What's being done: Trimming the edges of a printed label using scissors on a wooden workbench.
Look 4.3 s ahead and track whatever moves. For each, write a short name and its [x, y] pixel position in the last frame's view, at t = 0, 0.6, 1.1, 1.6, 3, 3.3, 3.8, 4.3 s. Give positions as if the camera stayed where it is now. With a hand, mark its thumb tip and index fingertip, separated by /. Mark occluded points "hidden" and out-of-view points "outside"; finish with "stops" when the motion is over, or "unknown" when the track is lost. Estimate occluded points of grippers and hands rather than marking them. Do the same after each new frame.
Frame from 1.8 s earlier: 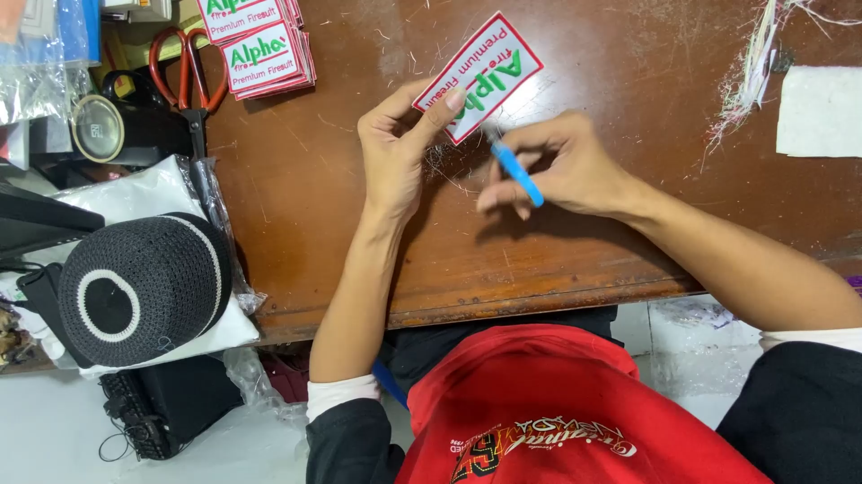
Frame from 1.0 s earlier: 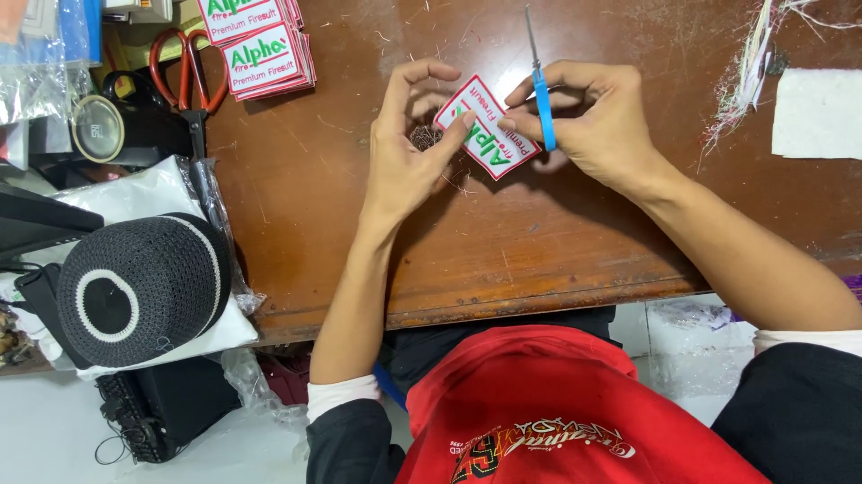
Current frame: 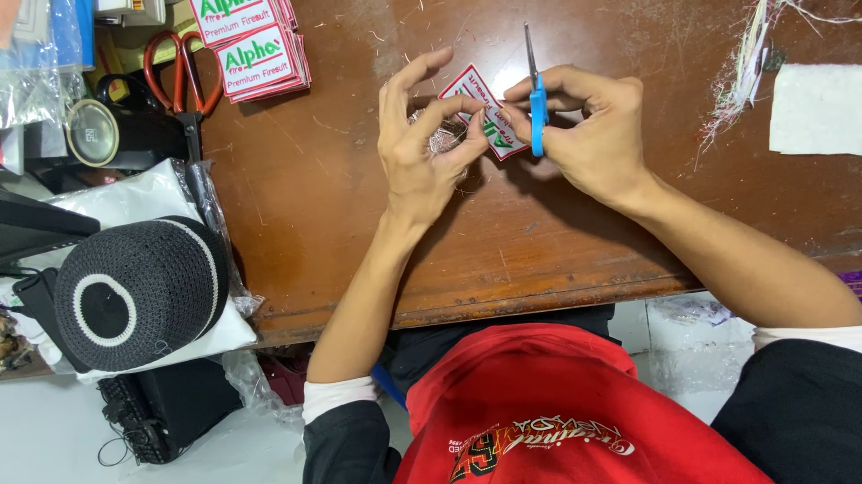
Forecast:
white Alpha label with red border: [485, 114] [483, 114] [458, 98] [459, 99] [476, 99] [472, 108] [475, 104] [479, 94]
small blue-handled scissors: [536, 93] [543, 81] [503, 141] [503, 139] [540, 83] [531, 91] [537, 81] [542, 77]
left hand: [483, 117]/[478, 105] [473, 114]/[469, 107] [446, 95]/[446, 91] [450, 96]/[447, 91] [501, 166]/[427, 54] [495, 145]/[454, 66] [481, 118]/[448, 76] [480, 116]/[471, 94]
right hand: [501, 110]/[508, 93] [503, 107]/[519, 88] [486, 191]/[497, 195] [487, 183]/[500, 190] [506, 106]/[522, 112] [498, 117]/[515, 121] [499, 113]/[516, 115] [508, 101]/[525, 113]

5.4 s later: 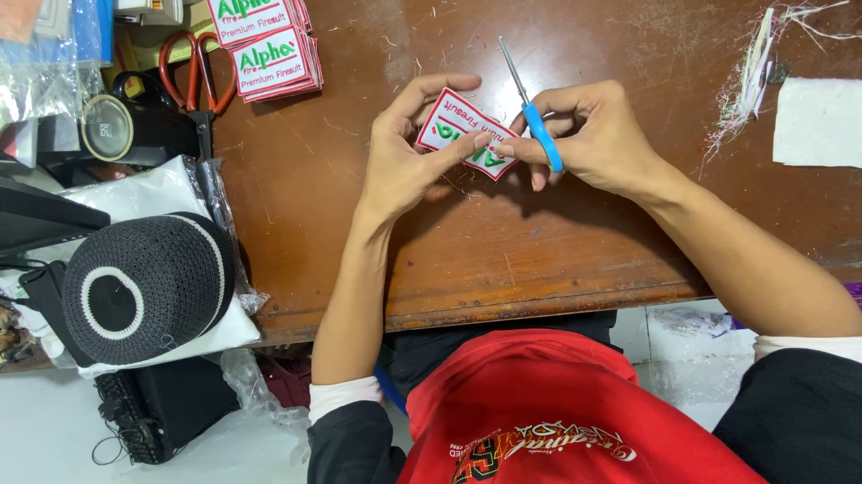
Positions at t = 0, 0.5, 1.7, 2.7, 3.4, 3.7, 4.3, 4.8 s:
white Alpha label with red border: [467, 134] [472, 148] [497, 153] [503, 145] [498, 138] [491, 124] [496, 125] [491, 116]
small blue-handled scissors: [529, 110] [525, 119] [542, 96] [537, 101] [554, 119] [516, 159] [513, 147] [510, 148]
left hand: [489, 137]/[472, 89] [465, 120]/[470, 105] [501, 152]/[490, 96] [490, 133]/[488, 120] [471, 117]/[468, 115] [451, 101]/[449, 101] [459, 108]/[456, 102] [445, 96]/[446, 98]
right hand: [499, 153]/[509, 142] [500, 158]/[514, 154] [509, 128]/[513, 125] [523, 138]/[530, 139] [526, 178]/[536, 164] [510, 214]/[517, 206] [496, 189]/[500, 193] [495, 195]/[505, 194]

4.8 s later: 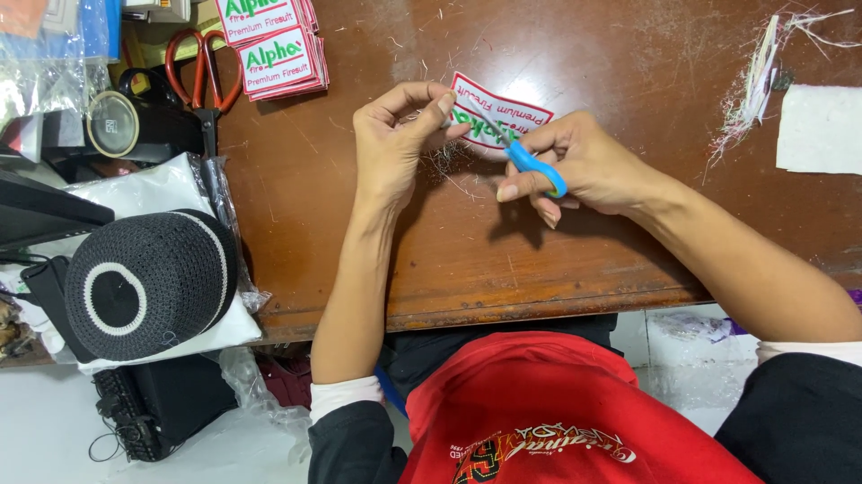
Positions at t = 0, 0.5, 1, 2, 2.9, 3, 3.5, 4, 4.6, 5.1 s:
white Alpha label with red border: [497, 118] [505, 137] [510, 126] [509, 123] [504, 174] [499, 185] [422, 155] stops
small blue-handled scissors: [516, 151] [546, 112] [554, 98] [555, 94] [535, 127] [528, 135] [524, 147] [515, 165] stops
left hand: [453, 98]/[453, 99] [471, 117]/[470, 119] [445, 154]/[450, 111] [431, 94]/[438, 90] [484, 184]/[495, 114] [488, 183]/[487, 141] [448, 142]/[431, 130] [463, 150]/[443, 159] [456, 156]/[439, 163] [453, 149]/[438, 154]
right hand: [500, 197]/[510, 196] [523, 147]/[535, 146] [526, 136]/[545, 136] [524, 131]/[546, 130] [516, 175]/[527, 172] [510, 181]/[524, 181] [510, 203]/[511, 182] [504, 220]/[507, 197] [504, 212]/[507, 191] [500, 207]/[506, 191]

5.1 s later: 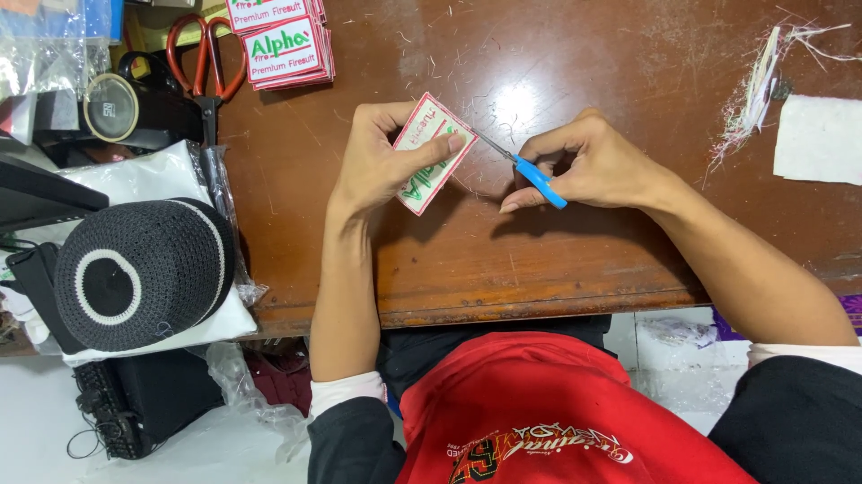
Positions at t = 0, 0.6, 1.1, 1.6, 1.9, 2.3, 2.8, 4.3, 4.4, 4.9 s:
white Alpha label with red border: [432, 153] [428, 148] [436, 142] [468, 117] [481, 122] [501, 126] [481, 128] [463, 160] [463, 159] [463, 142]
small blue-handled scissors: [523, 165] [521, 164] [536, 120] [529, 132] [545, 105] [551, 101] [543, 117] [520, 154] [520, 154] [549, 106]
left hand: [464, 144]/[448, 149] [459, 137]/[445, 140] [463, 128]/[450, 140] [470, 107]/[468, 83] [480, 111]/[472, 82] [480, 124]/[474, 89] [468, 109]/[467, 93] [486, 117]/[478, 107] [484, 116]/[479, 107] [472, 103]/[464, 88]
right hand: [507, 205]/[514, 189] [507, 209]/[515, 189] [505, 165]/[521, 155] [509, 183]/[512, 160] [510, 147]/[525, 125] [519, 136]/[526, 138] [514, 164]/[526, 145] [493, 197]/[509, 186] [495, 195]/[509, 184] [521, 140]/[527, 131]

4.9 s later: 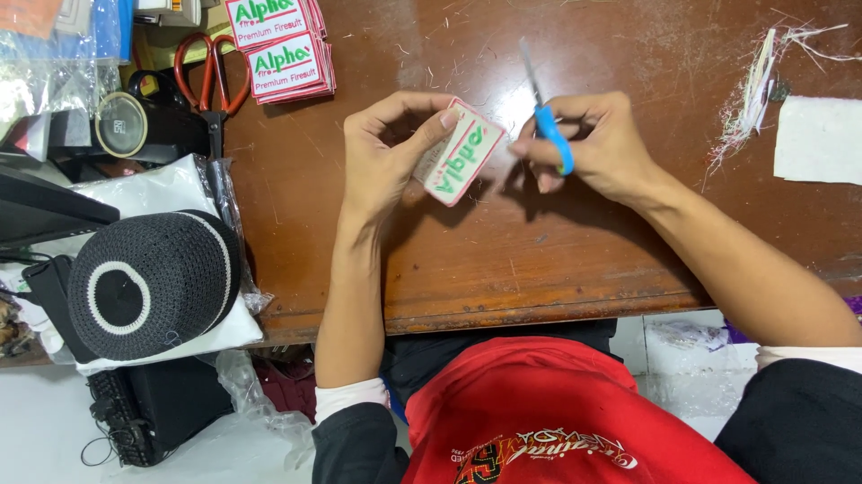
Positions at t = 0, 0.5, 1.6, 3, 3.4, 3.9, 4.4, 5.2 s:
white Alpha label with red border: [458, 152] [500, 146] [506, 149] [498, 114] [503, 115] [497, 107] [516, 123] [502, 137]
small blue-handled scissors: [543, 114] [538, 118] [529, 129] [519, 151] [521, 145] [555, 117] [557, 101] [546, 113]
left hand: [466, 114]/[458, 100] [472, 131]/[464, 103] [462, 116]/[462, 94] [460, 106]/[467, 102] [463, 106]/[472, 107] [451, 103]/[460, 99] [452, 105]/[459, 104] [479, 133]/[478, 107]
right hand: [516, 149]/[522, 140] [508, 155]/[522, 154] [513, 163]/[526, 164] [502, 194]/[504, 193] [503, 180]/[507, 188] [521, 153]/[525, 142] [532, 135]/[545, 137] [519, 150]/[532, 147]

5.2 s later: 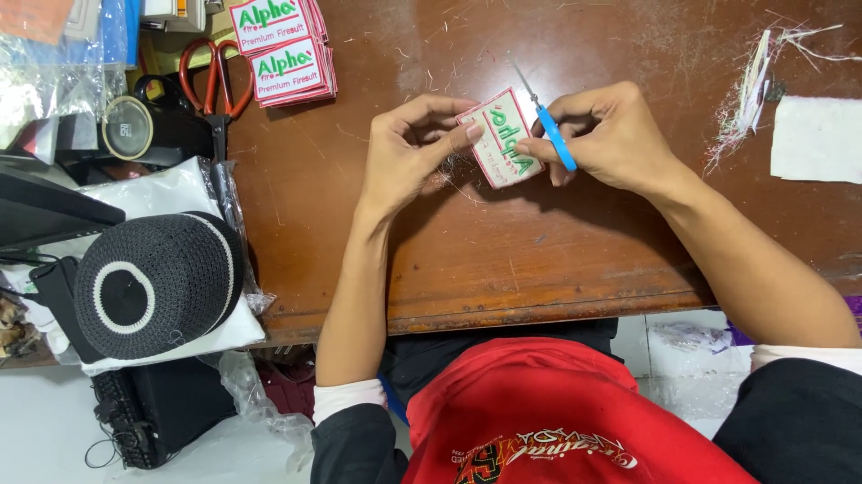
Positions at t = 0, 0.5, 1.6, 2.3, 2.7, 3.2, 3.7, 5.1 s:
white Alpha label with red border: [500, 138] [499, 152] [445, 168] [447, 167] [444, 164] [465, 139] [476, 122] [427, 75]
small blue-handled scissors: [543, 114] [536, 129] [521, 164] [518, 162] [523, 143] [544, 119] [496, 152] [441, 148]
left hand: [477, 134]/[475, 109] [455, 110]/[460, 108] [465, 141]/[461, 136] [469, 133]/[465, 132] [462, 130]/[459, 126] [446, 116]/[433, 68] [477, 129]/[488, 126] [407, 97]/[400, 67]
right hand: [516, 151]/[529, 148] [516, 169]/[529, 165] [511, 206]/[513, 183] [502, 203]/[514, 184] [502, 193]/[512, 174] [517, 162]/[553, 121] [514, 164]/[500, 136] [439, 184]/[430, 166]

